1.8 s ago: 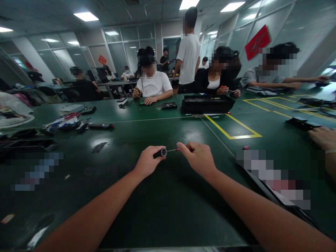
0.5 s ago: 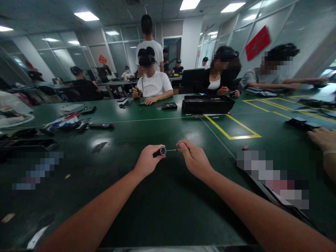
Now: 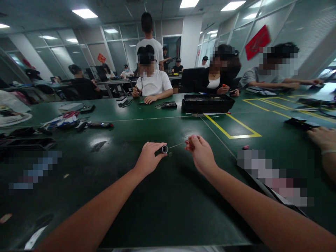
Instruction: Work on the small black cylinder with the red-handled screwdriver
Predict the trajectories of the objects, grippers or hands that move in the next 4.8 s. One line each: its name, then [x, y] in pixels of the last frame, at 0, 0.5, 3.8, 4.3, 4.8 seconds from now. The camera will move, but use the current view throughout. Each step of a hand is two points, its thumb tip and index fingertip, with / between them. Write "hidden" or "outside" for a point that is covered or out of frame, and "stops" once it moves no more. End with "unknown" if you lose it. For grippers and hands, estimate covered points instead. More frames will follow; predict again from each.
small round cap: [170, 154] [170, 166] hidden hidden hidden
right hand: [191, 134]/[189, 138] [186, 138]/[185, 135] [182, 139]/[180, 139] stops

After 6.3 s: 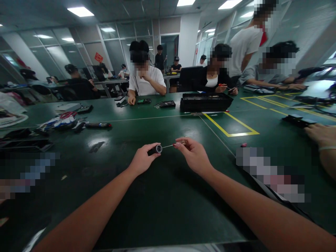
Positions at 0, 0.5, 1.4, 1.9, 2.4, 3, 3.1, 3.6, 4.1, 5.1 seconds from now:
right hand: [176, 144]/[174, 142] [176, 145]/[174, 143] [174, 146]/[181, 157] [175, 146]/[171, 150] [176, 148]/[172, 149] [185, 137]/[183, 141] [184, 138]/[182, 141] [180, 142]/[178, 143] [176, 149]/[173, 149] [184, 138]/[182, 140]

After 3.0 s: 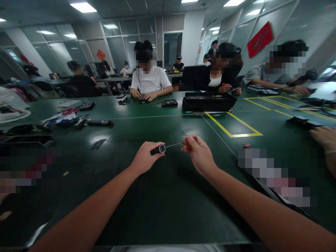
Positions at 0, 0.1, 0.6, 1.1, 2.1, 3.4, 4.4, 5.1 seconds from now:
red-handled screwdriver: [182, 143] [182, 143] [179, 145] [176, 147] [181, 142] [179, 144] [177, 148] [183, 143]
right hand: [187, 136]/[185, 139] [186, 137]/[184, 140] [183, 140]/[180, 142] [178, 148]/[175, 147] [187, 137]/[184, 139] [183, 140]/[181, 141] [180, 143]/[176, 140] [187, 135]/[186, 139]

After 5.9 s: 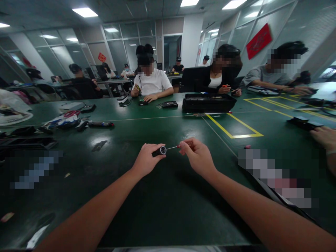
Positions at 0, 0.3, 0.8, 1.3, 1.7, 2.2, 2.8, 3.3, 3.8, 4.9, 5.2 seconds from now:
right hand: [181, 143]/[181, 147] [181, 143]/[180, 148] [182, 143]/[181, 141] [186, 138]/[184, 141] [184, 139]/[182, 141] [181, 141]/[184, 153] [176, 149]/[176, 150] [180, 146]/[177, 141] [188, 136]/[186, 141] [185, 139]/[182, 141] [185, 139]/[182, 142]

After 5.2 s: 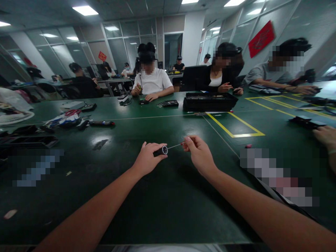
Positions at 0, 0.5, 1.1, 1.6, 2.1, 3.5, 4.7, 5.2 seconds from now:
small black cylinder: [161, 151] [161, 152] [160, 150] [159, 149] [160, 150] [160, 150] [158, 154] [160, 162]
small round cap: hidden hidden hidden hidden hidden [164, 149] [166, 161] [164, 163]
left hand: [166, 155]/[167, 145] [165, 155]/[167, 146] [165, 154]/[166, 145] [163, 153]/[165, 143] [164, 154]/[166, 144] [163, 153]/[165, 143] [166, 157]/[164, 153] [167, 168]/[165, 164]
right hand: [185, 137]/[183, 140] [184, 141]/[180, 147] [184, 143]/[181, 139] [188, 137]/[185, 140] [184, 139]/[182, 142] [187, 140]/[184, 142] stops

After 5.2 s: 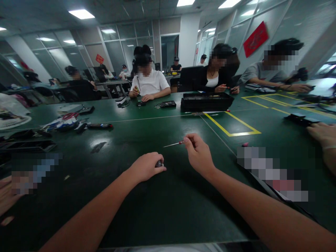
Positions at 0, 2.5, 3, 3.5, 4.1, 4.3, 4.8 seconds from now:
small black cylinder: hidden hidden hidden [56, 169] [158, 148] [156, 153] [157, 152]
right hand: [185, 138]/[183, 141] [182, 140]/[179, 143] [181, 140]/[178, 143] [180, 141]/[179, 141] [182, 140]/[183, 142] [186, 139]/[184, 140] [179, 144]/[179, 143]

